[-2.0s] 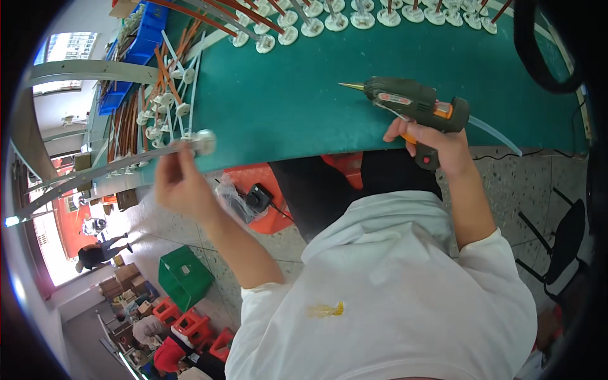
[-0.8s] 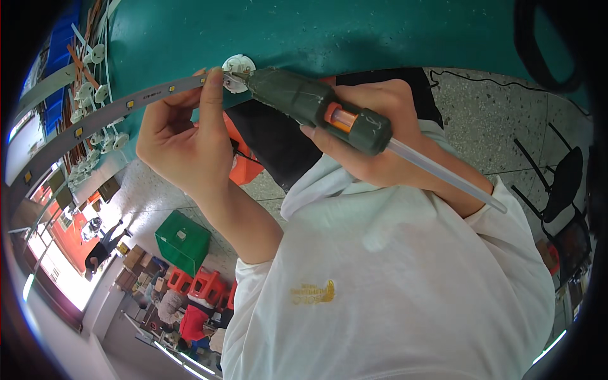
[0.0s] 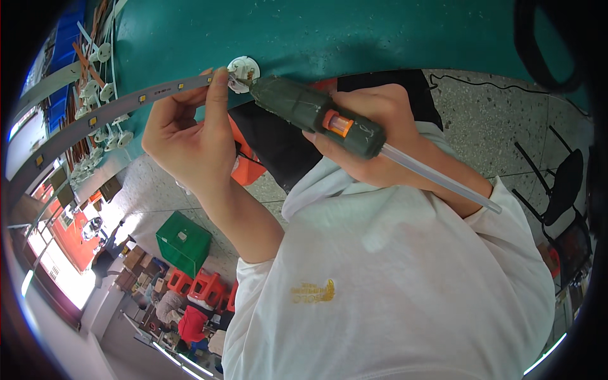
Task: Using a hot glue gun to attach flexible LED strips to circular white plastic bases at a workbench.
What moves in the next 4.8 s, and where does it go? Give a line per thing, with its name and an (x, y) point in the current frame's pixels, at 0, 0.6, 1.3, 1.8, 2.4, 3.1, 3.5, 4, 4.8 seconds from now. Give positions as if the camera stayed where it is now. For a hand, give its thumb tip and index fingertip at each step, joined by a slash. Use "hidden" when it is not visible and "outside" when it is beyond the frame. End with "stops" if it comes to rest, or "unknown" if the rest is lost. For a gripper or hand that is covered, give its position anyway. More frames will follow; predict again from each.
dark green hot glue gun: (315, 114) (310, 115) (307, 113) (310, 98) (327, 98) (310, 103) (307, 107) (304, 113) (306, 119)
LED strip with round white base: (150, 95) (152, 93) (150, 91) (135, 97) (137, 101) (144, 104) stops
left hand: (221, 73)/(206, 72) (221, 72)/(205, 74) (220, 72)/(205, 70) (218, 81)/(215, 63) (208, 72)/(194, 68) (217, 73)/(200, 71) unknown
right hand: (317, 135)/(319, 120) (311, 136)/(320, 125) (312, 135)/(327, 127) (314, 127)/(327, 120) (329, 131)/(332, 119) (311, 130)/(320, 122) (311, 131)/(320, 126) (308, 134)/(318, 129) (308, 143)/(319, 132)

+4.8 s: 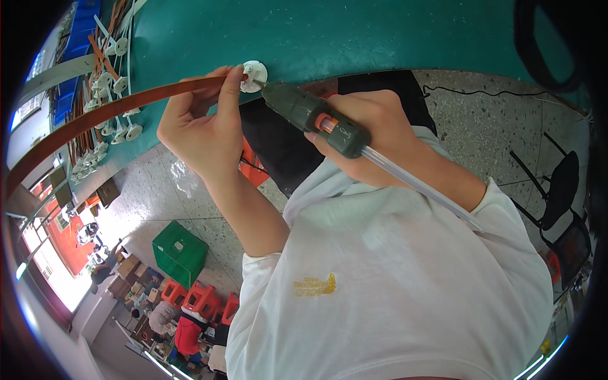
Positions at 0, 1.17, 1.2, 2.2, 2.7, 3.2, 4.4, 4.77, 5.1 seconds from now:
dark green hot glue gun: (313, 115) (324, 80) (325, 75) (362, 47) outside (416, 1) (395, 1) outside (386, 12)
LED strip with round white base: (161, 92) (155, 92) (155, 90) (136, 91) (99, 16) outside hidden hidden hidden
left hand: (235, 69)/(221, 67) (234, 66)/(224, 63) (233, 66)/(223, 63) (182, 54)/(170, 62) (151, 3)/(146, 8) outside unknown
right hand: (315, 137)/(325, 127) (322, 114)/(330, 107) (321, 111)/(329, 105) (353, 87)/(347, 80) (420, 24)/(394, 22) (426, 35)/(399, 32) (410, 28)/(379, 23) (406, 31)/(388, 25) (390, 47)/(378, 40)

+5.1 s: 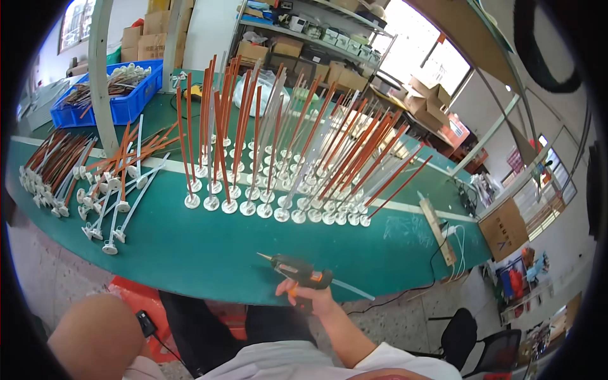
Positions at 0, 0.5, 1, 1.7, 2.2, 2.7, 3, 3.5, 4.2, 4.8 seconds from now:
dark green hot glue gun: (298, 272) (304, 276) (312, 273) (320, 264) (323, 263) (322, 266) (318, 261) (305, 269) (246, 308) (236, 306)
LED strip with round white base: hidden hidden hidden hidden hidden hidden (119, 165) (68, 166) (183, 244) (183, 239)
right hand: (296, 290)/(291, 286) (299, 295)/(287, 274) (315, 291)/(300, 288) (327, 276)/(311, 280) (329, 277)/(314, 278) (327, 277)/(314, 281) (323, 274)/(310, 278) (301, 287)/(292, 287) (237, 320)/(241, 314) (231, 315)/(238, 313)

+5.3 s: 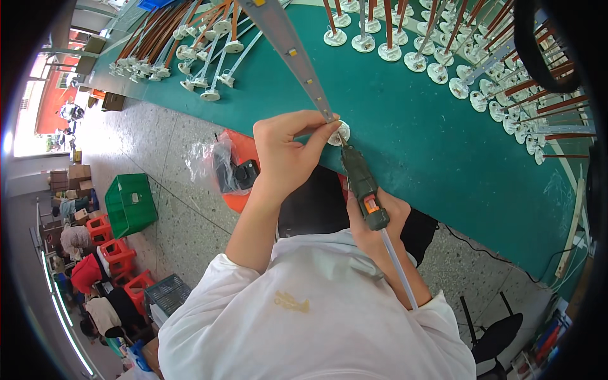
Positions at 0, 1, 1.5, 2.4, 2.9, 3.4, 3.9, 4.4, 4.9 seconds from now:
dark green hot glue gun: (362, 184) (361, 184) (379, 208) (383, 211) (380, 214) (382, 214) (381, 215) (382, 195) (505, 189)
LED strip with round white base: (306, 76) (295, 73) (294, 82) (334, 95) (337, 95) (335, 94) (326, 89) (313, 78) (244, 12)
left hand: (332, 123)/(329, 118) (326, 119)/(332, 106) (332, 125)/(327, 114) (347, 137)/(340, 127) (347, 140)/(341, 128) (347, 141)/(341, 129) (349, 140)/(341, 134) (346, 139)/(340, 131) (287, 42)/(278, 38)
right hand: (355, 196)/(359, 196) (354, 197)/(361, 200) (363, 219)/(370, 220) (371, 224)/(373, 221) (368, 225)/(374, 227) (368, 225)/(374, 227) (369, 227)/(373, 222) (377, 212)/(384, 211) (484, 191)/(481, 183)

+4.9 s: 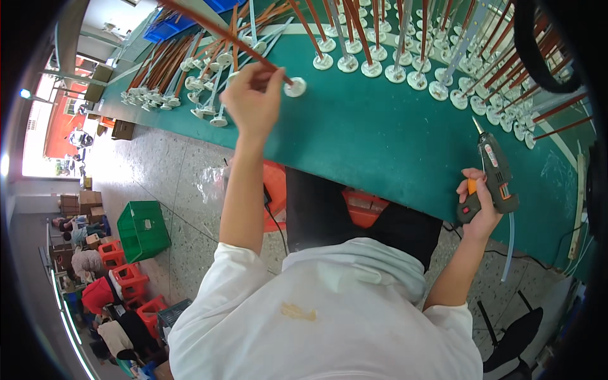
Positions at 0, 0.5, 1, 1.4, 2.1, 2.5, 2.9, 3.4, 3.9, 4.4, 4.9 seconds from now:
dark green hot glue gun: (495, 176) (480, 171) (481, 172) (480, 171) (476, 171) (475, 172) (477, 169) (479, 168) (481, 169) (477, 172) (368, 210)
LED strip with round white base: (242, 46) (283, 28) (295, 26) (285, 31) (297, 33) (297, 33) (297, 33) (297, 33) (297, 33) (297, 33) hidden
LED strip with round white base: (253, 21) (253, 21) (253, 21) (253, 21) (252, 18) (242, 6) (205, 52) (263, 95) (263, 95) (243, 112) (262, 128)
left hand: (281, 71)/(273, 68) (310, 59)/(303, 55) (313, 63)/(307, 58) (309, 66)/(298, 56) (256, 37)/(248, 34) (252, 28)/(242, 30) (237, 70)/(231, 70) (283, 120)/(278, 109) (284, 126)/(282, 117) (284, 133)/(282, 127) (306, 157)/(303, 148)
right hand: (475, 181)/(471, 175) (466, 184)/(463, 172) (465, 184)/(464, 170) (465, 185)/(464, 170) (463, 186)/(461, 173) (461, 186)/(459, 173) (463, 182)/(459, 169) (468, 183)/(463, 167) (472, 185)/(466, 168) (458, 178)/(456, 170) (349, 227)/(352, 218)

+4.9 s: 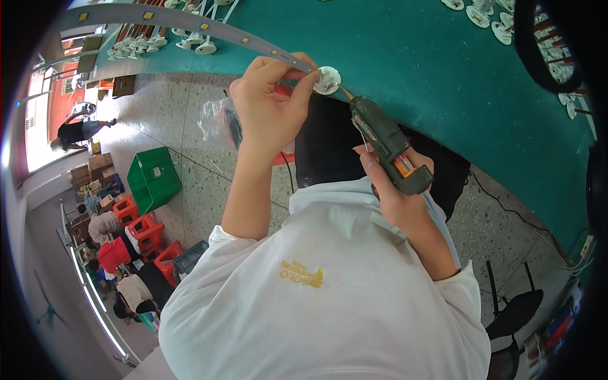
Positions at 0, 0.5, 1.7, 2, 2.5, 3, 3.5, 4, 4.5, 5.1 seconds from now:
dark green hot glue gun: (388, 142) (374, 140) (368, 136) (367, 134) (363, 140) (364, 139) (376, 148) (373, 133) (371, 134) (366, 136)
LED strip with round white base: (252, 43) (266, 41) (263, 43) (264, 44) (260, 47) (260, 43) (260, 37) (290, 28) stops
left hand: (310, 74)/(305, 63) (313, 75)/(310, 66) (311, 77)/(309, 65) (313, 77)/(310, 66) (314, 78)/(309, 67) (305, 80)/(314, 66) (313, 65)/(312, 55) (324, 65)/(312, 63) (323, 66)/(313, 62) (323, 65)/(318, 57)
right hand: (363, 161)/(367, 151) (354, 153)/(369, 160) (354, 149)/(357, 138) (352, 146)/(357, 139) (344, 154)/(359, 160) (347, 152)/(362, 158) (359, 159)/(363, 150) (359, 143)/(364, 138) (357, 144)/(364, 144) (353, 144)/(366, 154)

